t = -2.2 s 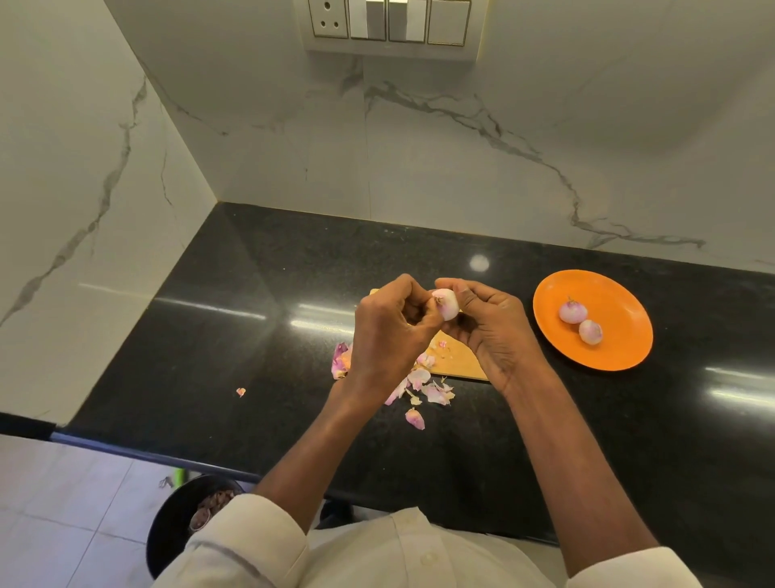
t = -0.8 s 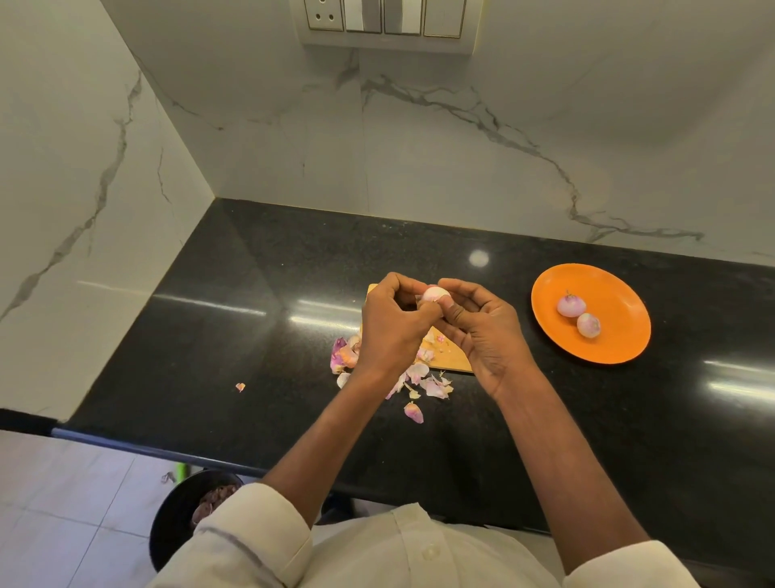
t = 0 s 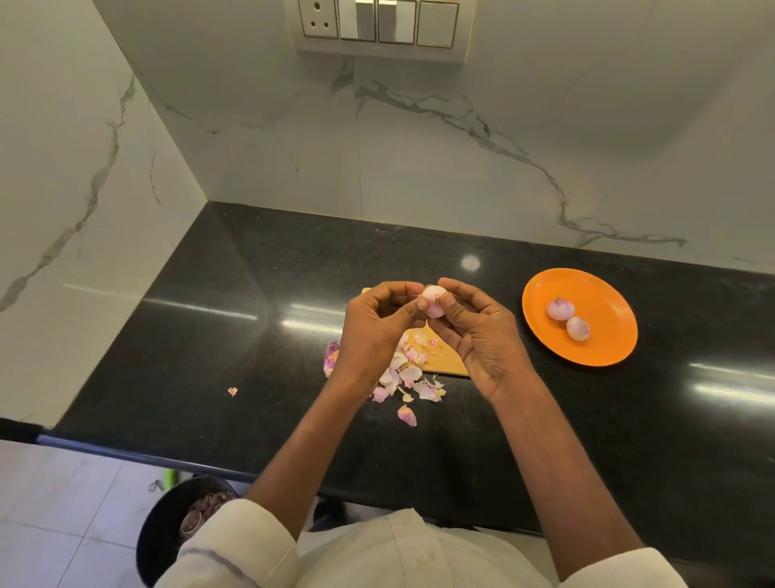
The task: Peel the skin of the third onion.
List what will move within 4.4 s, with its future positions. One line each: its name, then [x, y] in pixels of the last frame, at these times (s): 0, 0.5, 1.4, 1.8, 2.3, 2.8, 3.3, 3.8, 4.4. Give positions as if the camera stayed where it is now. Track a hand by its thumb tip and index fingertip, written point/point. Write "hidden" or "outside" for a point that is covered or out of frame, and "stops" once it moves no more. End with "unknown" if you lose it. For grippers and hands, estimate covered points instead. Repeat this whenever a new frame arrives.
left hand: [421, 302]/[418, 291] [431, 312]/[425, 303] [427, 309]/[423, 305] [428, 314]/[416, 314] [417, 297]/[421, 296] [427, 299]/[433, 298] [428, 312]/[433, 302] stops
right hand: [443, 301]/[443, 285] [435, 309]/[429, 296] [449, 288]/[429, 294] [434, 296]/[418, 300] [452, 290]/[443, 279] [445, 294]/[442, 284] [434, 314]/[432, 300] [431, 316]/[431, 295] [425, 314]/[426, 297]

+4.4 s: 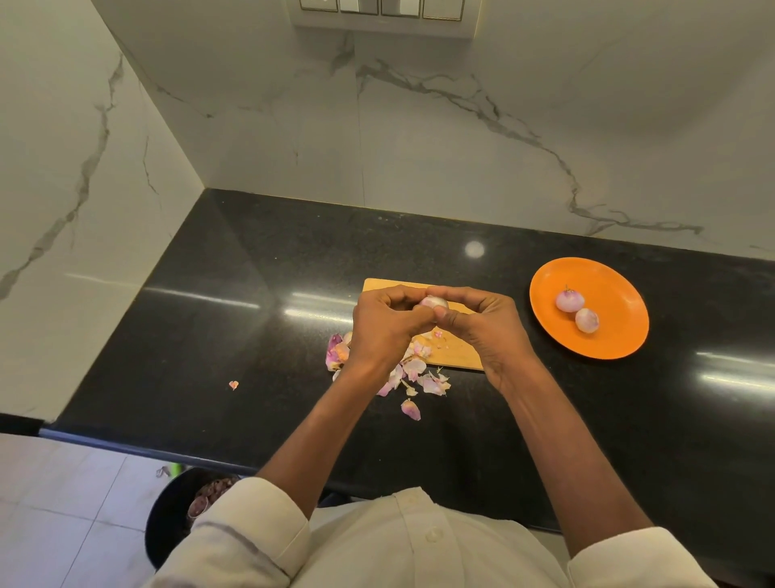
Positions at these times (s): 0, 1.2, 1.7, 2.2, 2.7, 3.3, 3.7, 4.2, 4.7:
left hand: [436, 309]/[434, 297] [428, 306]/[419, 303] [425, 312]/[416, 309] [426, 304]/[425, 299] [434, 315]/[424, 308] [424, 318]/[417, 315] [429, 310]/[425, 312] [434, 311]/[422, 315] [423, 300]/[423, 303]
right hand: [431, 309]/[431, 291] [440, 307]/[435, 288] [440, 311]/[437, 292] [451, 304]/[448, 284] [446, 308]/[441, 291] [438, 309]/[436, 295] [456, 300]/[443, 292] [436, 307]/[427, 293] [457, 291]/[441, 284]

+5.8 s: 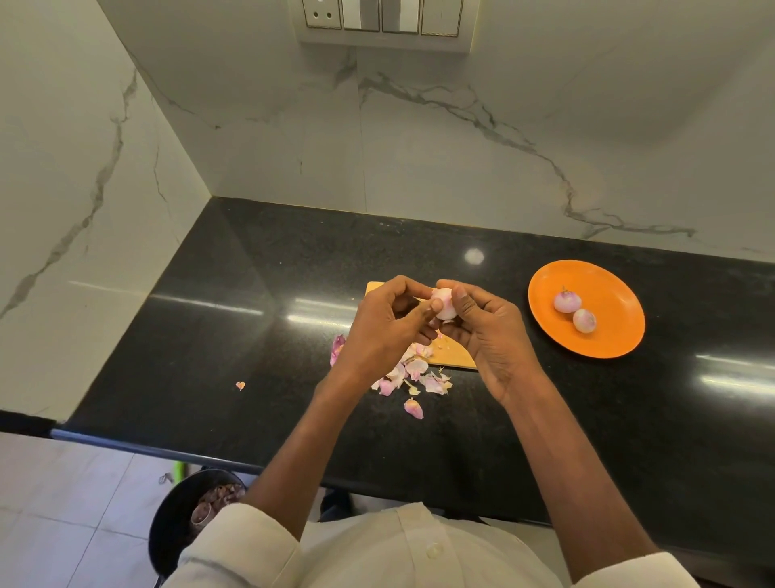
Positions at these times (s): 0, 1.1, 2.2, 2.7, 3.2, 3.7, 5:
left hand: [433, 305]/[429, 296] [430, 300]/[429, 290] [431, 305]/[431, 301] [427, 299]/[421, 301] [428, 295]/[427, 292] [425, 292]/[416, 294] [425, 306]/[427, 298]
right hand: [456, 289]/[443, 285] [456, 291]/[449, 282] [455, 286]/[441, 288] [442, 297]/[435, 286] [445, 295]/[443, 281] [447, 294]/[433, 284] [456, 285]/[446, 279]

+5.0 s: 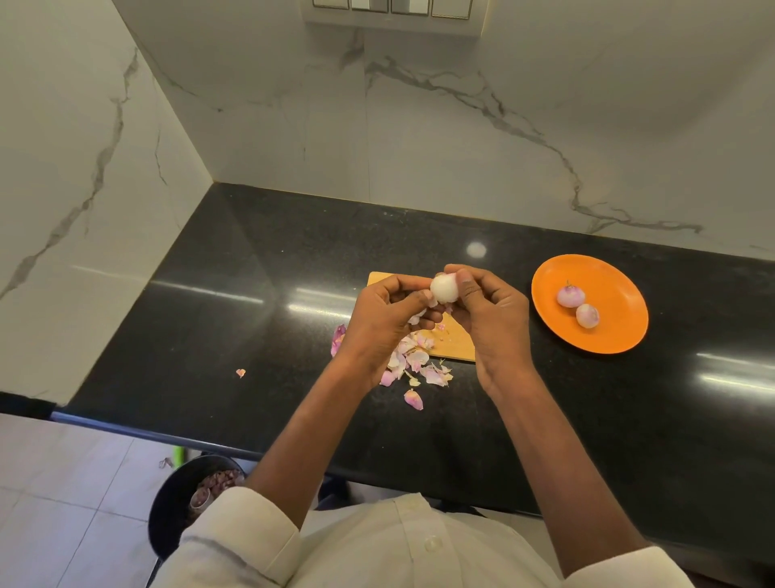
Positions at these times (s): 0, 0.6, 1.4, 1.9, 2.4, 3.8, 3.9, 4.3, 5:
small pale pink onion: [444, 287] [442, 289] [437, 301] [431, 299] [435, 294] [435, 293] [436, 293] [444, 280] [448, 302]
left hand: [428, 297]/[431, 289] [435, 296]/[429, 287] [433, 310]/[428, 302] [426, 312]/[421, 302] [422, 290]/[426, 295] [429, 292]/[426, 286] [427, 292]/[425, 288] [429, 288]/[428, 280] [430, 296]/[441, 303]
right hand: [460, 276]/[450, 270] [455, 282]/[452, 271] [430, 308]/[432, 284] [426, 308]/[425, 282] [434, 302]/[434, 275] [431, 298]/[434, 274] [432, 297]/[435, 273] [447, 286]/[455, 265] [448, 296]/[456, 292]

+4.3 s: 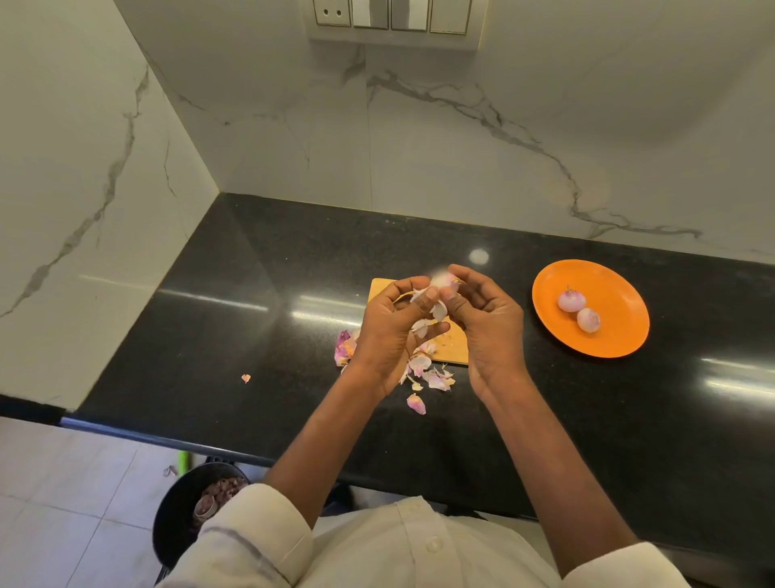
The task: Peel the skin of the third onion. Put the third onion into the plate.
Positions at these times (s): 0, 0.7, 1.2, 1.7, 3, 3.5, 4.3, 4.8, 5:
small pale pink onion: [444, 285] [448, 306] [452, 296] [445, 299] [481, 299] [506, 312] [567, 318] [558, 316] [558, 316]
left hand: [429, 292]/[429, 285] [431, 301]/[442, 307] [443, 305]/[441, 303] [430, 294]/[427, 304] [480, 299]/[474, 300] [486, 295]/[491, 310] [487, 319]/[499, 314] [396, 329]/[417, 315] [378, 350]/[397, 330]
right hand: [447, 290]/[455, 270] [448, 300]/[456, 297] [463, 288]/[457, 281] [453, 292]/[451, 285] [486, 282]/[482, 291] [520, 300]/[506, 304] [573, 323]/[577, 310] [438, 366]/[458, 333] [412, 406]/[443, 360]

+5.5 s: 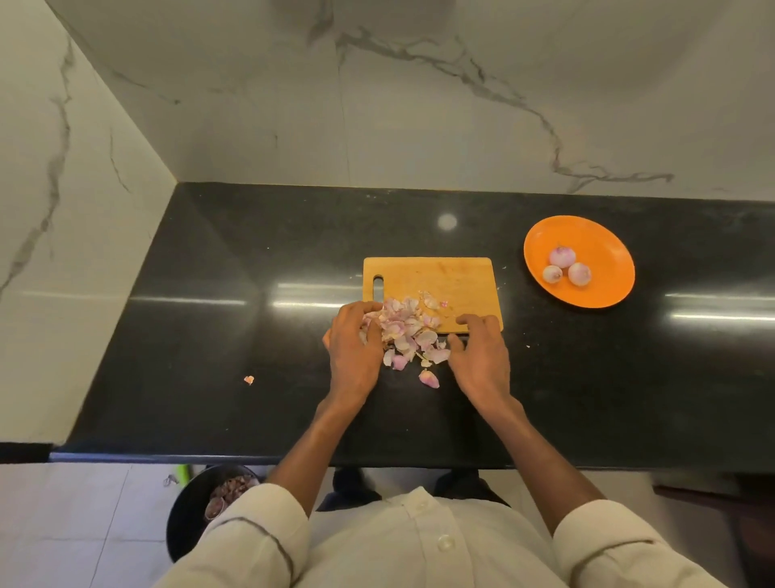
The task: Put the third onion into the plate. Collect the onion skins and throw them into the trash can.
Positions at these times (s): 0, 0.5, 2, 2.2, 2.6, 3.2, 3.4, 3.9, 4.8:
bunch of pink onion skins: [400, 332] [402, 325] [378, 333] [369, 337] [360, 331] [285, 382] [178, 498] [90, 578] hidden
left hand: [374, 325]/[381, 309] [381, 315]/[378, 297] [368, 347]/[364, 325] [363, 345]/[363, 328] [358, 327]/[356, 309] [307, 365]/[301, 347] [222, 452]/[213, 435] [145, 550]/[139, 533] [86, 539]/[93, 513]
right hand: [452, 337]/[460, 318] [423, 322]/[423, 293] [399, 341]/[398, 313] [397, 360]/[395, 328] [405, 320]/[407, 312] [310, 356]/[307, 345] [224, 448]/[219, 437] [148, 540]/[141, 532] [141, 493]/[120, 495]

